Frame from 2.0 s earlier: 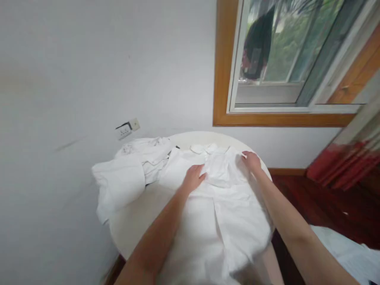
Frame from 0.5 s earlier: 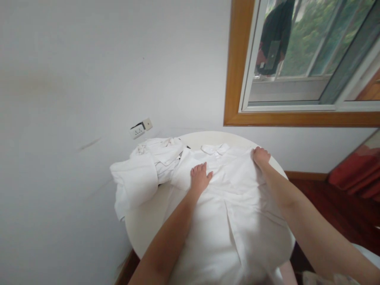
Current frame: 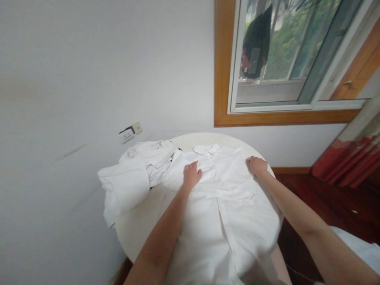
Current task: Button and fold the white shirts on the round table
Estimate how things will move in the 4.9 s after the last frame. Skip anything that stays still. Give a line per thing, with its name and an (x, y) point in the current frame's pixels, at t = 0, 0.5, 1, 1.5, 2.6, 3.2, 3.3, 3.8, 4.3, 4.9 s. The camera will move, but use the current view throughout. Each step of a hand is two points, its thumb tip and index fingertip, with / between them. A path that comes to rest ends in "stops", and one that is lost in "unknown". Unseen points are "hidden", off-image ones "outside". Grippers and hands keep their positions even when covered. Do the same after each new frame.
white collared shirt: (220, 203) (220, 201) (220, 204) (220, 206) (220, 208) (219, 203) (219, 203) (219, 203) (219, 203) (226, 215)
left hand: (199, 170)/(199, 162) (203, 164)/(200, 162) (196, 160)/(198, 158) (178, 183)/(179, 188) (183, 190)/(178, 189) (208, 195)/(210, 184) (208, 195)/(209, 184) (210, 198)/(210, 184) (211, 198)/(210, 184) (211, 191)/(210, 180)
right hand: (249, 160)/(253, 162) (259, 162)/(256, 162) (260, 169)/(257, 169) (270, 170)/(265, 168) (252, 157)/(255, 157) (213, 180)/(212, 171) (219, 174)/(218, 165) (239, 154)/(240, 149) (232, 160)/(230, 157) (237, 177)/(234, 170)

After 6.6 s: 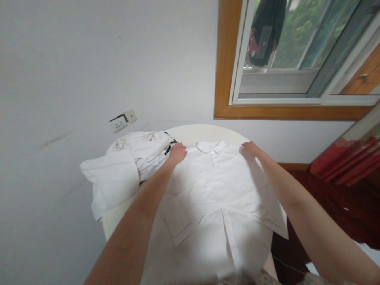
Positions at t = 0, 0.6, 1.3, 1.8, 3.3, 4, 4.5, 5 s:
white collared shirt: (220, 208) (218, 189) (219, 174) (218, 171) (217, 164) stops
left hand: (186, 152)/(185, 151) (188, 135)/(185, 128) (201, 166)/(201, 157) (213, 185)/(213, 174) (216, 198)/(220, 194) (223, 207)/(222, 204) (223, 203)/(228, 191) (210, 177)/(216, 172)
right hand: (244, 150)/(243, 147) (236, 140)/(237, 129) (229, 159)/(229, 152) (230, 179)/(230, 169) (232, 199)/(227, 196) (234, 195)/(228, 191) (229, 191)/(227, 193) (217, 169)/(217, 160)

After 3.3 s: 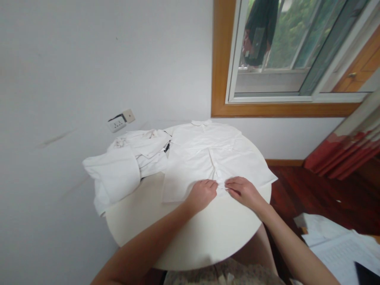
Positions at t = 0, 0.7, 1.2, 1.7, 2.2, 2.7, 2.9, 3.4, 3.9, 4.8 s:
left hand: (213, 190)/(217, 187) (220, 197)/(220, 195) (221, 194)/(225, 183) (208, 170)/(213, 166) (212, 175)/(215, 168) (210, 194)/(216, 183) (208, 198)/(215, 187) (202, 174)/(204, 165) unknown
right hand: (229, 190)/(224, 188) (230, 186)/(224, 183) (226, 183)/(224, 185) (215, 164)/(215, 156) (219, 162)/(216, 158) (215, 163)/(215, 156) unknown

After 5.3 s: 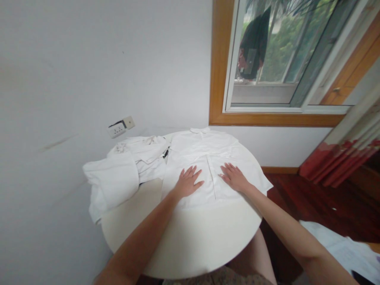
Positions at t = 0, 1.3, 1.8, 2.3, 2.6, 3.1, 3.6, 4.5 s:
left hand: (202, 182)/(202, 171) (216, 203)/(217, 202) (217, 205)/(219, 205) (217, 181)/(217, 172) (217, 194)/(219, 179) (208, 175)/(209, 167) (209, 194)/(211, 181) (212, 180)/(213, 169)
right hand: (223, 175)/(223, 166) (225, 201)/(219, 199) (230, 195)/(225, 193) (225, 200)/(222, 202) (229, 192)/(225, 184) (228, 193)/(224, 186) (219, 165)/(213, 158) (233, 201)/(225, 196)

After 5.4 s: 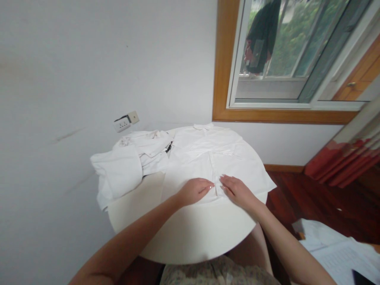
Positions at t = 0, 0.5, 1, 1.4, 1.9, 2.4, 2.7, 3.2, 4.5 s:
white collared shirt: (214, 162) (213, 162) (214, 163) (214, 163) (214, 163) (214, 163) (214, 168) (209, 188) (212, 180)
left hand: (211, 187)/(216, 187) (219, 196)/(225, 184) (218, 199)/(225, 190) (217, 194)/(223, 183) (198, 182)/(200, 174) (167, 184)/(165, 176) (166, 192)/(170, 181) (187, 181)/(189, 176) (205, 153)/(203, 147)
right hand: (225, 188)/(218, 181) (232, 188)/(225, 187) (216, 162)/(212, 158) (228, 183)/(218, 178) (229, 194)/(225, 181) (250, 178)/(247, 172) (249, 185)/(246, 177) (234, 165)/(229, 161) (215, 132)/(215, 130)

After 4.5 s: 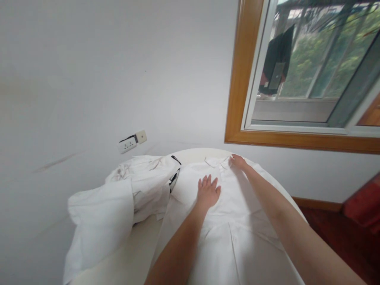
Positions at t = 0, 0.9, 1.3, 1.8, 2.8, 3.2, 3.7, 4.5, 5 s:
white collared shirt: (227, 222) (229, 241) (230, 246) (231, 261) (231, 276) (228, 266) stops
left hand: (219, 187)/(217, 178) (208, 180)/(210, 166) (206, 181)/(210, 182) (202, 216)/(209, 207) (189, 186)/(186, 179) (187, 177)/(178, 177) (182, 182)/(179, 175) (183, 181)/(178, 176) (179, 184)/(182, 177)
right hand: (231, 158)/(231, 155) (244, 196)/(238, 192) (244, 200)/(236, 192) (253, 227)/(240, 217) (270, 203)/(262, 199) (280, 178)/(281, 179) (277, 178)/(276, 178) (279, 185)/(276, 180) (280, 188)/(276, 182)

